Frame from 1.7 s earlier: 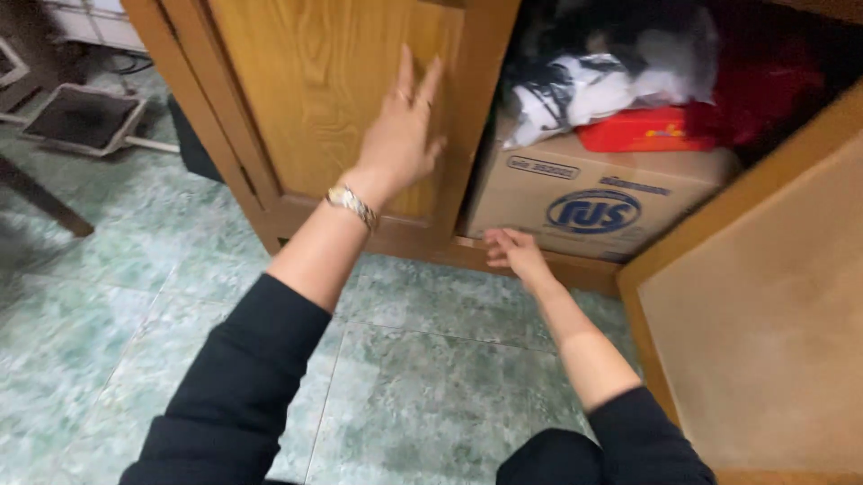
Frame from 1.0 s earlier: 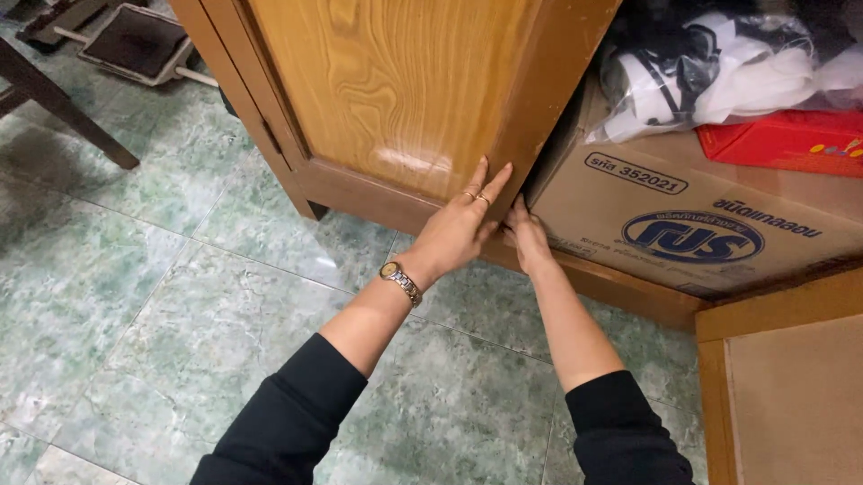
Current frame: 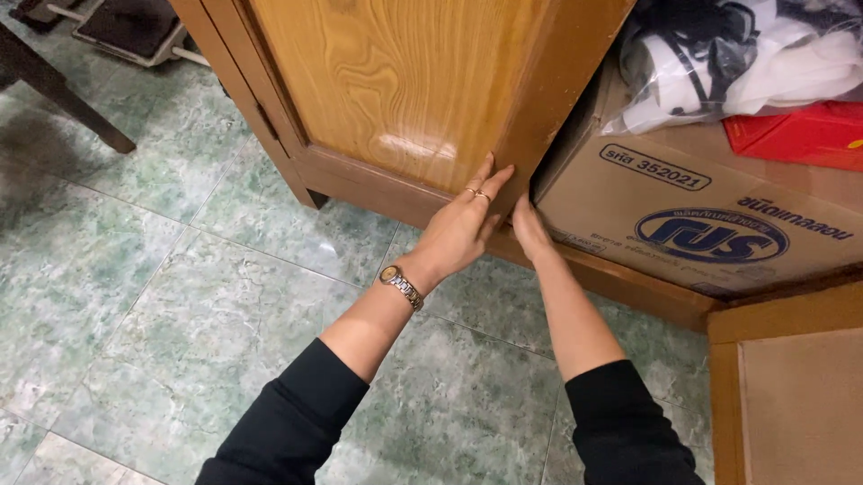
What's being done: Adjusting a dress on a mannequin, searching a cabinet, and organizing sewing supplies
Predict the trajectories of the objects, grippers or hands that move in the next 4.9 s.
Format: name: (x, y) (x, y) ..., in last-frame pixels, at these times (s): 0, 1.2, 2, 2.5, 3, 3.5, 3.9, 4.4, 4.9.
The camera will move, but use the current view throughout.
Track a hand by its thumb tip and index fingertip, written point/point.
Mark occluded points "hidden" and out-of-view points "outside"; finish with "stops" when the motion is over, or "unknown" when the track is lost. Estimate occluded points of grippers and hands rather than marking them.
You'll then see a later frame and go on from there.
wooden cabinet door with metal lock: (801, 401) (801, 401) (801, 401) (801, 401) (801, 401) (801, 401) (801, 401) (822, 383) (842, 366)
left hand: (495, 221)/(513, 168) (492, 223)/(509, 178) (488, 218)/(494, 170) (487, 218)/(491, 166) (486, 219)/(489, 165) (488, 239)/(496, 189) outside unknown
right hand: (520, 178)/(520, 180) (522, 187)/(516, 197) (525, 198)/(511, 196) (519, 204)/(509, 202) (517, 204)/(512, 203) (516, 200)/(507, 208) (561, 299)/(542, 290) unknown

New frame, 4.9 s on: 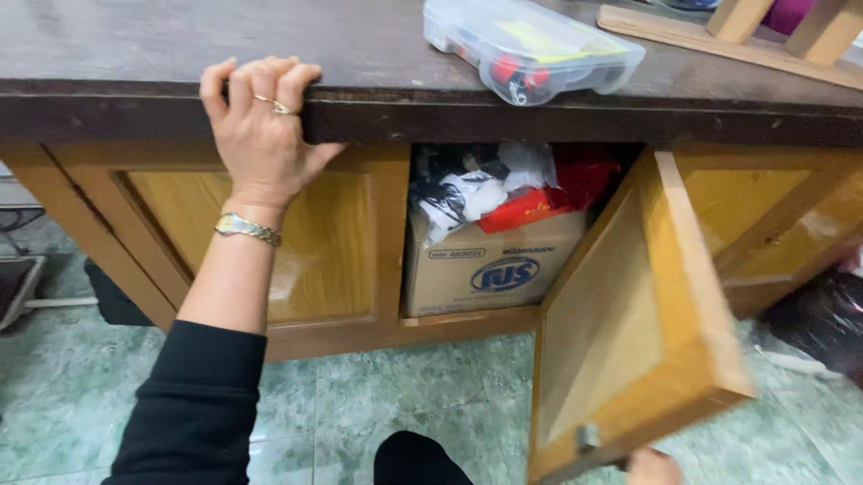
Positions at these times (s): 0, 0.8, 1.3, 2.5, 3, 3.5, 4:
wooden cabinet door with metal lock: (620, 317) (540, 231) (541, 224) (543, 129) hidden hidden hidden
clear plastic sewing supply box: (531, 50) (531, 50) (531, 50) outside outside outside outside
left hand: (356, 125)/(311, 70) (355, 139)/(329, 74) (322, 139)/(307, 125) (370, 85)/(349, 54) outside/(252, 15) outside outside
right hand: (624, 457)/(636, 465) (420, 276)/(420, 279) (417, 276)/(416, 275) (563, 31)/(592, 61) outside/(340, 27) outside outside

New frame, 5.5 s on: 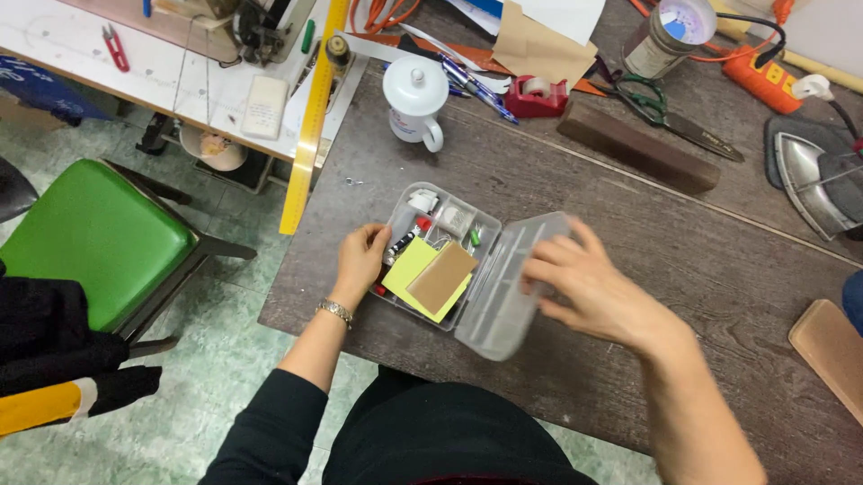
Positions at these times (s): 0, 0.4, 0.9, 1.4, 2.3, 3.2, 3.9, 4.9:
clear plastic sewing supply box: (458, 265) (459, 276) (465, 274) (470, 268) (481, 271) stops
left hand: (390, 230)/(392, 231) (372, 272)/(375, 269) (385, 292)/(386, 284) (402, 303)/(404, 296) (470, 236)/(471, 227) (449, 232)/(459, 224) (469, 242)/(469, 242) (458, 243)/(459, 244)
right hand: (538, 309)/(528, 291) (547, 309)/(536, 303) (460, 252)/(462, 253) (459, 242)/(464, 243) (472, 239)/(473, 233) (469, 233)/(470, 230) (472, 232)/(471, 229) (464, 223)/(463, 220)

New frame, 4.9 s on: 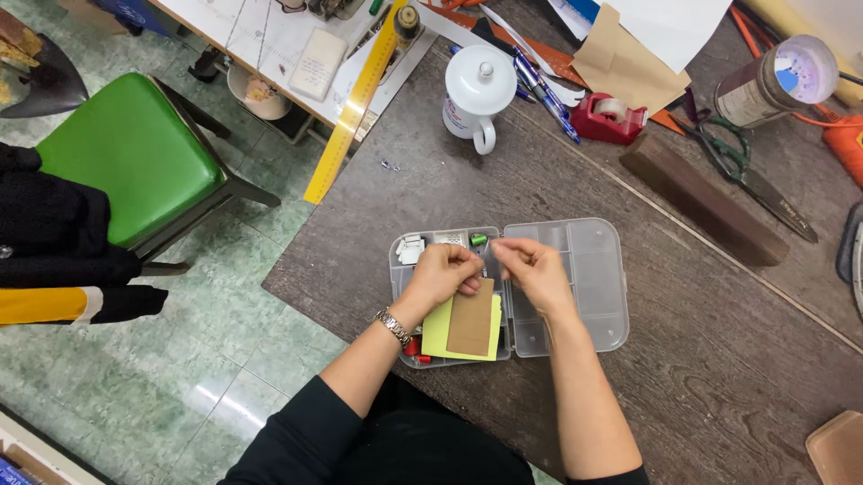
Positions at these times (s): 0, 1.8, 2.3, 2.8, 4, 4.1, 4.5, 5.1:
small metal pin: (488, 247) outside outside outside outside outside outside outside
right hand: (494, 246)/(493, 242) outside outside outside outside outside outside outside

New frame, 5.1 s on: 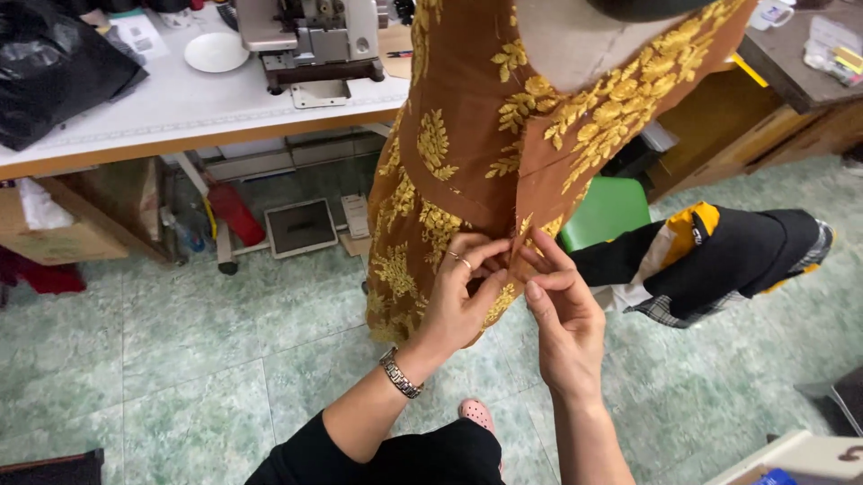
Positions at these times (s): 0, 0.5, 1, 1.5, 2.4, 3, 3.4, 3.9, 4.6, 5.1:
brown dress with gold embroidery: (499, 195) (501, 196) (500, 215) (499, 205) (494, 181) (496, 177) (497, 175) (498, 176) (497, 182) (494, 182)
small metal pin: (529, 284) (550, 279) (554, 280) (524, 255) (514, 228) (511, 208) (517, 206) (511, 202) (494, 200) (501, 200)
left hand: (503, 272)/(510, 243) (497, 265)/(527, 250) (497, 196)/(479, 212) (506, 180)/(507, 183) (488, 203)/(445, 174) (487, 194)/(462, 188) (484, 189)/(470, 188) (484, 195)/(473, 190) (478, 204)/(465, 198) (482, 202)/(469, 194)
right hand: (532, 289)/(532, 290) (550, 282)/(548, 284) (552, 284)/(549, 284) (523, 258)/(521, 257) (516, 233)/(513, 236) (518, 217)/(521, 214) (525, 212)/(527, 207) (517, 207)/(520, 201) (502, 205)/(503, 199) (506, 203)/(504, 203)

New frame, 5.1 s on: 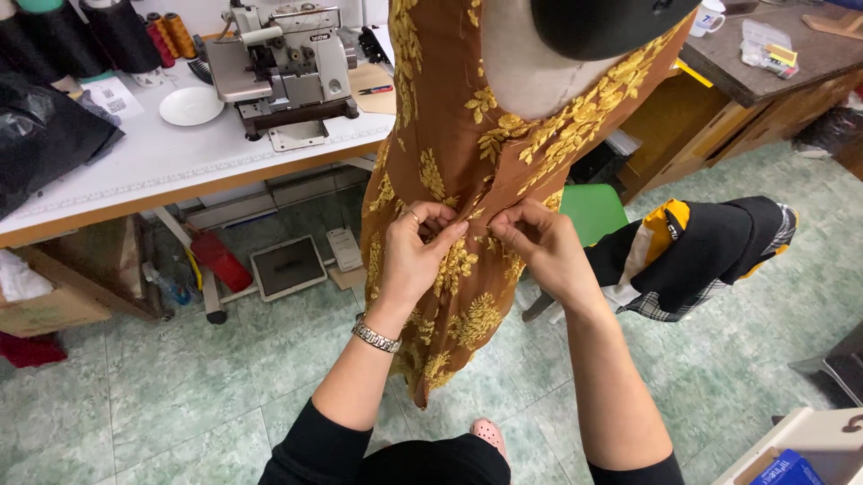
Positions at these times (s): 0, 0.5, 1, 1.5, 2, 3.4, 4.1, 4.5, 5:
brown dress with gold embroidery: (476, 205) (479, 203) (478, 201) (476, 203) (495, 228) (507, 218) (510, 223) stops
left hand: (470, 228)/(457, 222) (464, 226)/(455, 218) (460, 222)/(449, 216) (449, 222)/(446, 211) (517, 154)/(507, 135) (517, 141)/(517, 139) stops
right hand: (493, 227)/(491, 227) (490, 222)/(489, 216) (489, 219)/(489, 216) (503, 219)/(502, 213) (556, 144)/(568, 134) (560, 145)/(564, 133) (561, 149)/(567, 139) (597, 180)/(569, 174) (567, 183)/(539, 171)

